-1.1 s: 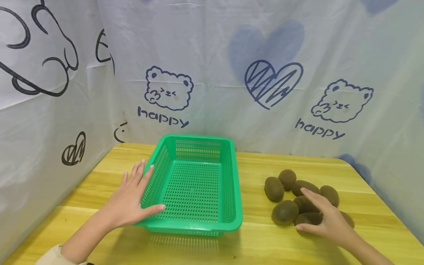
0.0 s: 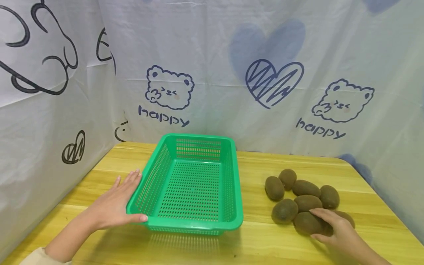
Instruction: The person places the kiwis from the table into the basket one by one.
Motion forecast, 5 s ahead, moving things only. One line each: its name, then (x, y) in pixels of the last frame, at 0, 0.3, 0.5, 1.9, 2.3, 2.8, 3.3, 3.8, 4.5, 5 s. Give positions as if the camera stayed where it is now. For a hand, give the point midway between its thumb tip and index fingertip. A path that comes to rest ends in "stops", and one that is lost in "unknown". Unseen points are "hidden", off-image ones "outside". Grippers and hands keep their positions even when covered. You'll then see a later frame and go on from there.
brown kiwi: (312, 224) (312, 224) (311, 224) (301, 210) (300, 209) (289, 192) (257, 178) (219, 182) (199, 206) (205, 213)
left hand: (147, 191) (148, 191) (148, 191) (154, 190) (154, 189) (154, 190) (154, 189) (154, 187) (158, 188) (158, 188)
right hand: (303, 218) (304, 219) (304, 219) (294, 206) (293, 204) (284, 190) (254, 177) (219, 181) (199, 203) (206, 191)

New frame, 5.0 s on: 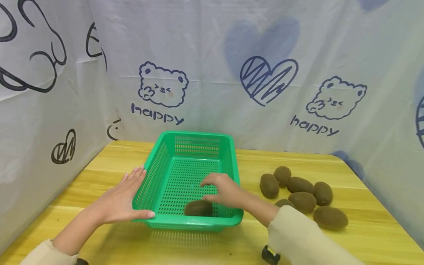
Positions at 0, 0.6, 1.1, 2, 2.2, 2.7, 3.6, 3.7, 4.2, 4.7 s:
brown kiwi: (283, 206) (283, 206) (283, 206) (283, 212) (282, 212) (279, 211) (275, 205) (275, 202) (271, 189) (256, 177)
right hand: (201, 190) (235, 179) (263, 188) (276, 203) (275, 205) (273, 206) (269, 200) (268, 198) (266, 185) (252, 173)

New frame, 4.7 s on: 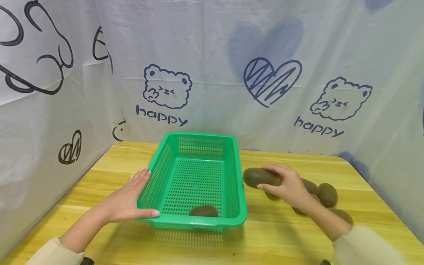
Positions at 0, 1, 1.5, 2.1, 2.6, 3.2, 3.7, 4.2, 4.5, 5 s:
brown kiwi: (260, 178) (209, 191) (214, 197) (209, 159) stops
brown kiwi: (273, 194) (273, 194) (273, 194) (273, 194) (273, 194) (273, 194) (273, 184) stops
right hand: (255, 174) (207, 187) (209, 187) (230, 173) (256, 164) (268, 173) (269, 178) (270, 181) stops

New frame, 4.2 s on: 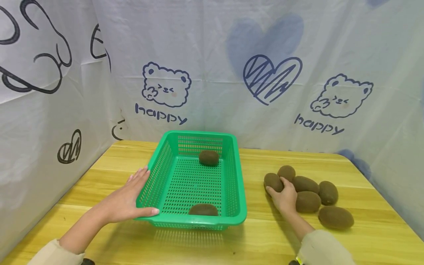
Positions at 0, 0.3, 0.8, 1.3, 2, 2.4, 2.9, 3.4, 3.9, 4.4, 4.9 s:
brown kiwi: (273, 183) (273, 184) (272, 184) (270, 178) (263, 166) (246, 164) (218, 168) (203, 186) (211, 192) (204, 194) (204, 194)
right hand: (270, 179) (271, 180) (270, 180) (269, 174) (261, 162) (245, 162) (217, 165) (202, 182) (202, 180) (222, 161) (247, 158)

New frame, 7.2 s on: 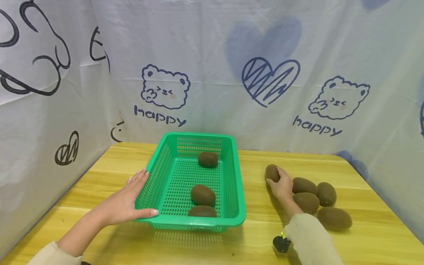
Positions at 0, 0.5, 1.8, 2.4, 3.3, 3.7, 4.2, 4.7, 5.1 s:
brown kiwi: (272, 175) (271, 176) (259, 168) (252, 164) (203, 186) (183, 203) (179, 211) stops
right hand: (269, 170) (268, 171) (257, 164) (250, 162) (204, 182) (184, 198) (190, 190) (217, 179) (241, 175)

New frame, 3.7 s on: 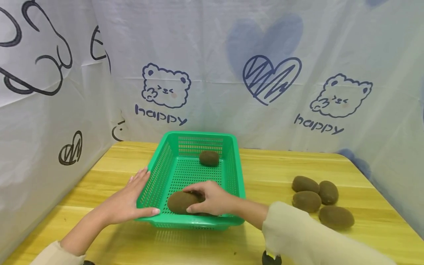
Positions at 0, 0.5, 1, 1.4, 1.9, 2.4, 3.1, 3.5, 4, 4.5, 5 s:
brown kiwi: (184, 202) (181, 210) stops
brown kiwi: (307, 202) (307, 202) (307, 202) (307, 202) (307, 202) (307, 202) (307, 202) (306, 204) (301, 203) (292, 205) (290, 203)
right hand: (185, 197) (191, 189) (218, 179) (242, 175) (262, 178) (284, 182) (302, 189) (300, 193) (293, 196) (285, 198) (283, 196)

